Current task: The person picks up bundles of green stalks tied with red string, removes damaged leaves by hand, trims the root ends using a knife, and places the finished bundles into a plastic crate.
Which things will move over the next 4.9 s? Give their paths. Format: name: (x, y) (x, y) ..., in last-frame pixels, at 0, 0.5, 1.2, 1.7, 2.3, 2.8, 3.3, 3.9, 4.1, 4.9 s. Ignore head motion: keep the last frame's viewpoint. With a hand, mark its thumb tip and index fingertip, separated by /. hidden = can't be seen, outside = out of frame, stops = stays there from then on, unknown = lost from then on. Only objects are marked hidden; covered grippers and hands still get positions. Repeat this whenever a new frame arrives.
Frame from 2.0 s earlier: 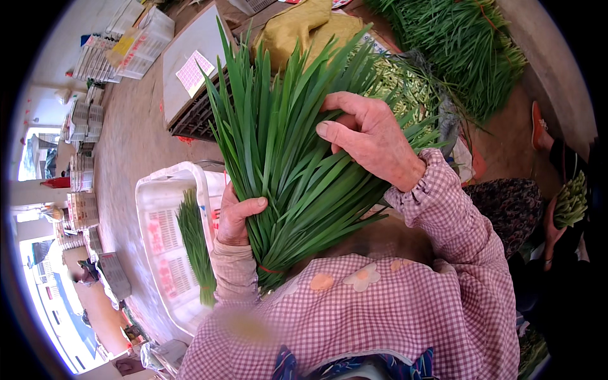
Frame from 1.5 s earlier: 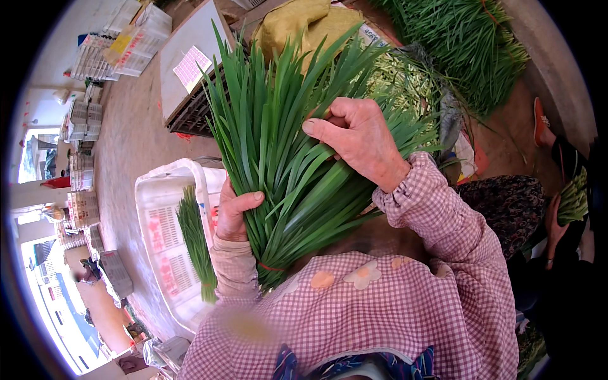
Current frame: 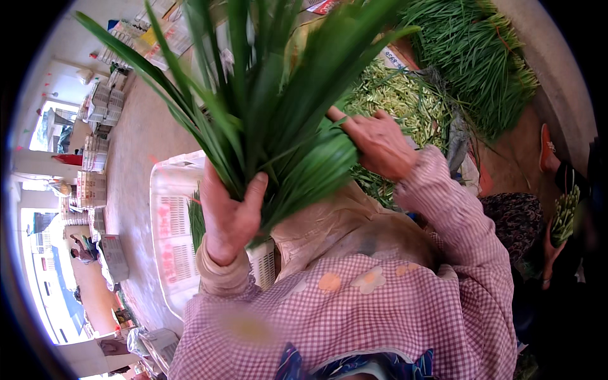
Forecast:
bundle of green stalks tied with red string: (271, 157) (327, 188) (316, 164) (307, 181) (314, 174) (316, 174) (315, 179) (319, 181) (344, 179) (306, 167)
left hand: (268, 186)/(248, 147) (288, 185)/(288, 106) (295, 141)/(292, 121) (276, 149)/(274, 130) (285, 164)/(289, 139) (290, 167)/(291, 141) (294, 171)/(296, 143) (299, 172)/(300, 143) (317, 181)/(301, 135) (270, 143)/(264, 121)
right hand: (356, 158)/(333, 115) (344, 138)/(329, 125) (398, 164)/(399, 146) (368, 195)/(359, 178) (422, 171)/(416, 149) (408, 148)/(409, 139) (367, 134)/(368, 129) (386, 131)/(387, 138) (432, 127)/(432, 127) (388, 194)/(374, 165)

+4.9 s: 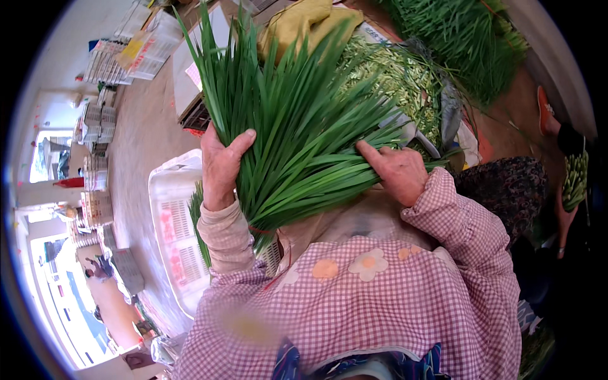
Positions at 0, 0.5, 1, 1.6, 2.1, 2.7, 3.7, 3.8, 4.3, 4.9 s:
bundle of green stalks tied with red string: (290, 152) (300, 172) (271, 157) (320, 111) (303, 138) (317, 143) (323, 135) (316, 135) (317, 137) (318, 140)
steel cleaver: (399, 123) (399, 123) (399, 123) (399, 123) (386, 115) (384, 115) (361, 99) (358, 104) (357, 104) (360, 110)
left hand: (250, 133)/(243, 112) (307, 249)/(298, 232) (265, 151)/(252, 131) (325, 128)/(282, 76) (320, 136)/(314, 110) (326, 139)/(331, 123) (344, 136)/(337, 109) (354, 135)/(344, 106) (355, 133)/(336, 117) (356, 135)/(338, 117)
right hand: (380, 171)/(362, 142) (379, 183)/(365, 159) (401, 202)/(402, 173) (309, 132)/(315, 82) (396, 136)/(399, 130) (398, 140)/(396, 136) (386, 130)/(390, 128) (385, 135)/(388, 133) stops

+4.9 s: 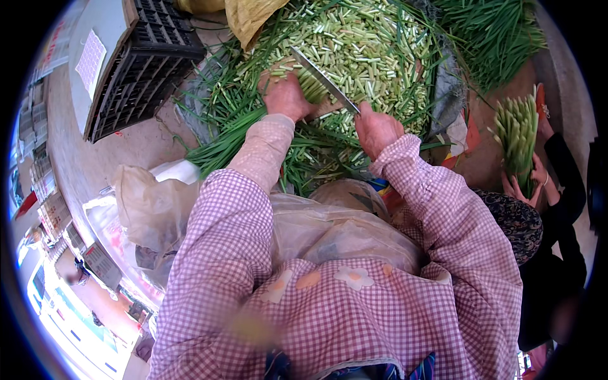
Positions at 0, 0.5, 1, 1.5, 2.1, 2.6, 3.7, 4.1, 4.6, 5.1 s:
bundle of green stalks tied with red string: (264, 116) (265, 119) (263, 118) (259, 121) (265, 113) (272, 165) (280, 232) (281, 260) (295, 228) (326, 266)
steel cleaver: (328, 83) (327, 85) (306, 68) (299, 65) (338, 86) (356, 103) stops
left hand: (317, 107)/(291, 79) (317, 111)/(293, 88) (314, 109)/(296, 91) (311, 112)/(291, 91) (282, 119)/(261, 91) (272, 206)/(259, 100) (250, 281)/(273, 155) (259, 293)/(259, 224) (254, 273)/(284, 165) (302, 318)/(339, 206)
right hand: (356, 120)/(367, 117) (357, 122)/(367, 120) (331, 99)/(337, 93) (331, 101)/(334, 96) (357, 117)/(365, 116) (375, 79)/(374, 67) unknown

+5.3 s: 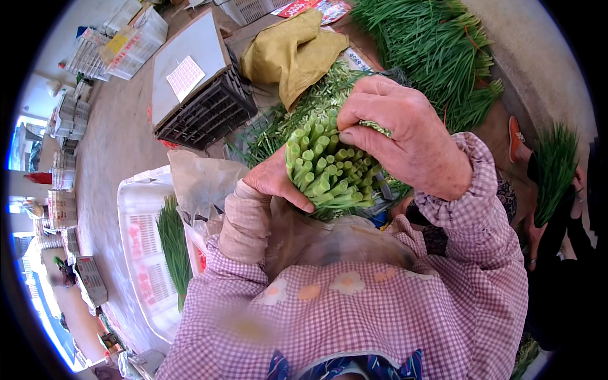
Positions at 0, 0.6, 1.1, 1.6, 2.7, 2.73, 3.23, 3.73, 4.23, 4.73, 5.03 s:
bundle of green stalks tied with red string: (331, 173) (334, 177) (279, 162) (262, 172) (278, 149) (273, 150) (136, 233) (224, 268) (227, 268) (226, 276) (214, 273)
left hand: (312, 217)/(334, 145) (303, 224)/(336, 153) (248, 169)/(299, 117) (233, 150)/(284, 138) (292, 161)/(270, 107) (288, 160)/(264, 104) (108, 260)/(105, 237) (227, 295)/(223, 298) (235, 297)/(233, 297) (219, 304)/(224, 312) (225, 293)/(203, 285)
right hand: (345, 139)/(355, 127) (396, 82)/(394, 77) (451, 149)/(451, 143) (320, 230)/(304, 163) (331, 186)/(323, 119) (332, 177)/(325, 104) (300, 159)/(294, 157) (326, 172)/(323, 170) (339, 184)/(335, 180) (294, 120)/(291, 121) (206, 128)/(204, 130)

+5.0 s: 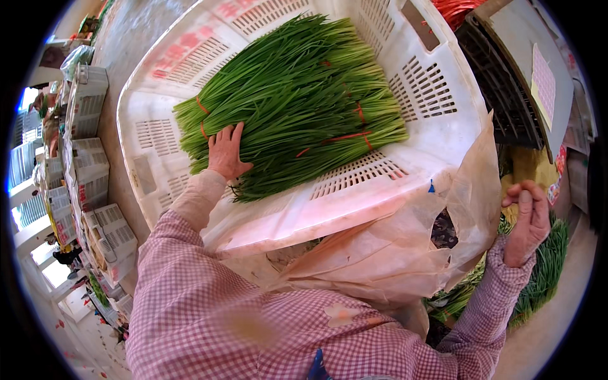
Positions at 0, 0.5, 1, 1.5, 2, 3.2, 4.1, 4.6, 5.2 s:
bundle of green stalks tied with red string: (266, 133) (264, 114) (542, 281) (473, 311) (463, 321) (448, 322) (445, 320) (445, 321) (442, 325)
left hand: (248, 161)/(239, 125) (233, 145)/(228, 118) (404, 379)/(530, 288) (422, 333)/(507, 307) (433, 344)/(497, 290) (450, 324)/(487, 294) (453, 315)/(486, 294) (455, 315)/(487, 296) (427, 325)/(475, 311)
right hand: (525, 193)/(522, 181) (494, 261)/(492, 254) (434, 320)/(456, 265) (476, 311)/(485, 290) (473, 334)/(476, 327) (465, 359)/(470, 355) (465, 334)/(462, 334) (427, 351)/(427, 348) (464, 358)/(471, 355)

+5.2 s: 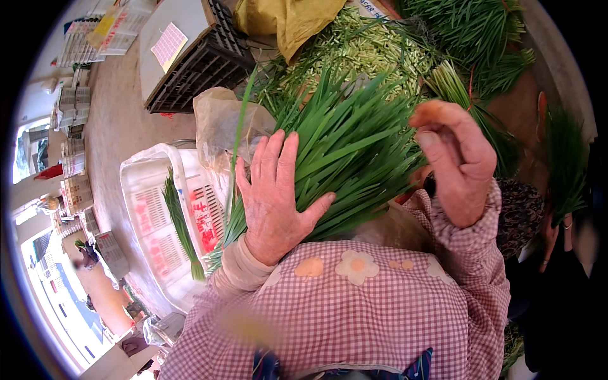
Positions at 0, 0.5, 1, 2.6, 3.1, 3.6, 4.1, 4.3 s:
bundle of green stalks tied with red string: (318, 180) (315, 183) (297, 178) (287, 179) (296, 168) (298, 168) (313, 177) (287, 172)
left hand: (325, 197)/(292, 134) (326, 200)/(295, 138) (271, 155)/(266, 132) (259, 154)/(256, 132) (259, 158)/(253, 133) (260, 162)/(253, 139) (289, 178)/(254, 122) (256, 153)/(205, 101)
right hand: (420, 134)/(413, 117) (333, 112)/(341, 112) (345, 200)/(329, 169) (318, 172)/(317, 156) (340, 139)/(339, 139) (341, 89)/(343, 87) (418, 119)/(414, 109) (330, 216)/(320, 187)

